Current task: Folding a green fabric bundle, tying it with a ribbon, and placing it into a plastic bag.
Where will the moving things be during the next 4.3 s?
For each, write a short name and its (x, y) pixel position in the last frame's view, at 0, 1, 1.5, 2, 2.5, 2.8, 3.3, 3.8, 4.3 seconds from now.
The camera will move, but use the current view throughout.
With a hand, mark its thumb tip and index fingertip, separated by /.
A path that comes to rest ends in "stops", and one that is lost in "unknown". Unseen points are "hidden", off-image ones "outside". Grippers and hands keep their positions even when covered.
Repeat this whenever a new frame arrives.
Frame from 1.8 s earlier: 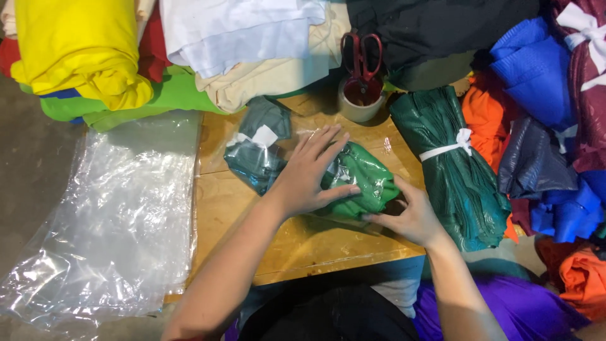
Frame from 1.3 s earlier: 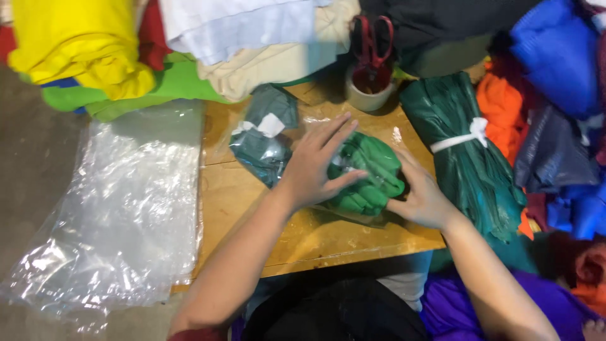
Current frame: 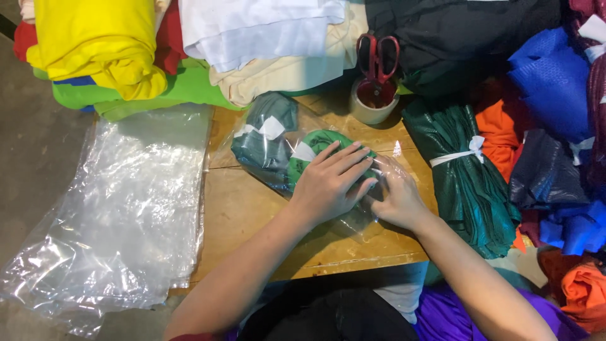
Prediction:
left hand: (373, 178)/(373, 161) (349, 175)/(344, 118) (358, 238)/(371, 175) (360, 234)/(377, 190) (365, 234)/(382, 191) (374, 225)/(380, 187) (373, 233)/(377, 194) (366, 222)/(363, 179) (358, 234)/(368, 179)
right hand: (366, 191)/(362, 162) (356, 212)/(357, 181) (380, 205)/(381, 201) (360, 218)/(371, 197) (361, 217)/(371, 184) (367, 223)/(371, 193) (363, 217)/(369, 191) (365, 220)/(369, 193) (358, 218)/(371, 186)

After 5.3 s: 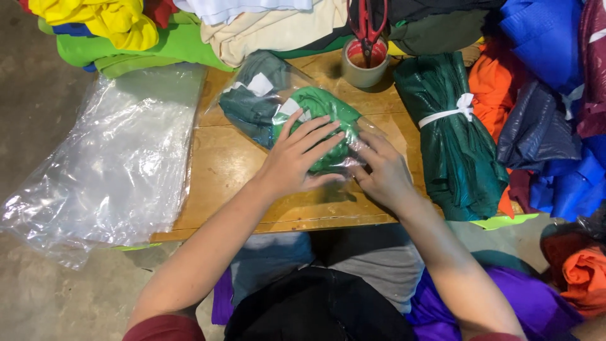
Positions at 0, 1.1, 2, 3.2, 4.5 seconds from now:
clear plastic bag: (301, 123) (299, 119) (299, 119) (300, 116) (286, 124)
bright green fabric bundle: (317, 125) (319, 135) (319, 135) (327, 127) (300, 131)
left hand: (347, 177)/(345, 137) (279, 168)/(253, 116) (338, 80)/(335, 78) (354, 148)/(361, 118) (357, 139)/(366, 126)

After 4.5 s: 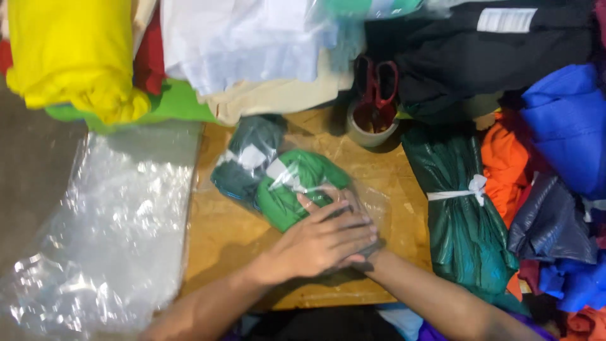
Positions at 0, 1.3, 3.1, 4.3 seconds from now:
clear plastic bag: (289, 188) (295, 190) (298, 190) (362, 173)
bright green fabric bundle: (303, 189) (309, 192) (311, 190) (352, 174)
dark green rolled fabric bundle: (246, 162) (246, 162) (237, 175) (296, 257)
left hand: (367, 262)/(376, 243) (358, 252)/(357, 230) (345, 186)/(350, 158) (341, 135)/(336, 135)
right hand: (372, 216)/(374, 212) (369, 224)/(365, 223) (338, 214)/(344, 184) (433, 228)/(422, 174)

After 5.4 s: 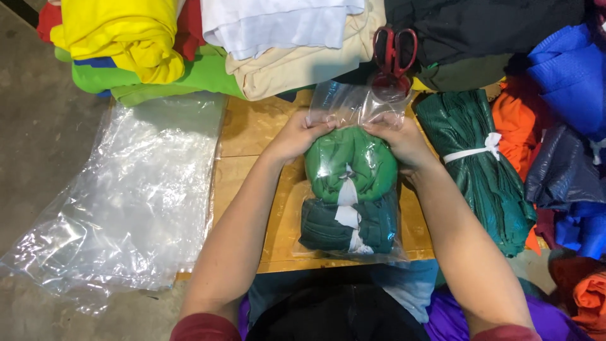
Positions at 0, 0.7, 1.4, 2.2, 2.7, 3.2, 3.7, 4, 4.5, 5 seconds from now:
left hand: (338, 126)/(340, 124) (346, 132)/(342, 121) (341, 134)/(341, 124) (344, 131)/(340, 128) (342, 142)/(342, 137) (347, 143)/(349, 124) (344, 141)/(347, 128) (342, 137)/(344, 133) (344, 131)/(344, 126) (345, 136)/(345, 124)
right hand: (365, 129)/(365, 124) (363, 129)/(364, 114) (365, 129)/(362, 114) (366, 126)/(369, 113) (364, 129)/(366, 118) (366, 130)/(361, 127) (362, 133)/(360, 136) (359, 134)/(359, 132) stops

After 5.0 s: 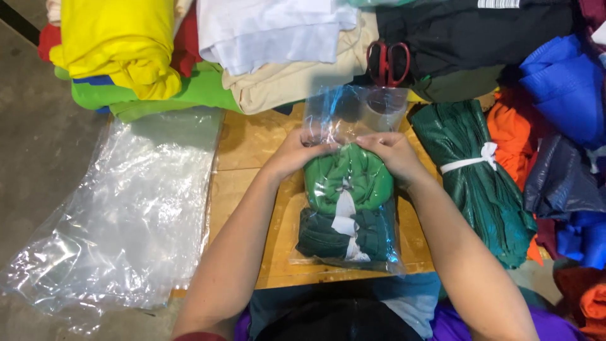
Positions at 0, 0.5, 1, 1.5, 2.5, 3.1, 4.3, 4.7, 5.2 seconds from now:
left hand: (339, 147)/(339, 135) (337, 148)/(338, 138) (336, 151)/(339, 140) (337, 145)/(341, 133) (337, 149)/(343, 136) (333, 148)/(337, 141) (334, 152)/(337, 143) (336, 148)/(338, 142) (335, 135)/(333, 133)
right hand: (352, 142)/(353, 141) (353, 144)/(354, 140) (353, 145)/(351, 139) (366, 137)/(356, 135) (362, 138)/(354, 133) (361, 146)/(352, 134) (369, 150)/(352, 134) (358, 143)/(352, 132) (357, 145)/(356, 131)

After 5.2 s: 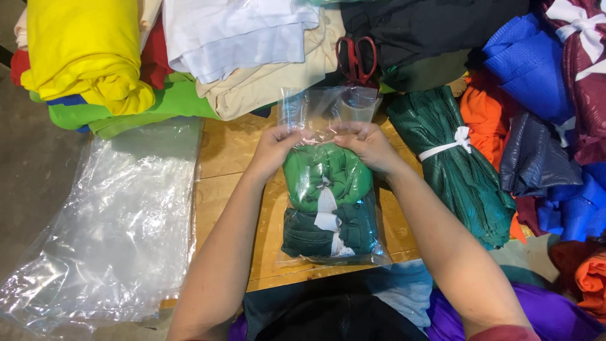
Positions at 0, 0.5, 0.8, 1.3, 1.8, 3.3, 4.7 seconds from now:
left hand: (310, 134)/(309, 132) (295, 121)/(295, 135) (300, 129)/(300, 142) (308, 144)/(306, 150) (301, 131)/(302, 139) (321, 148)/(317, 132) (301, 143)/(306, 128)
right hand: (334, 141)/(331, 128) (333, 142)/(331, 131) (340, 132)/(336, 127) (354, 112)/(342, 122) (353, 117)/(342, 120) (336, 133)/(332, 136) (333, 131)/(332, 134)

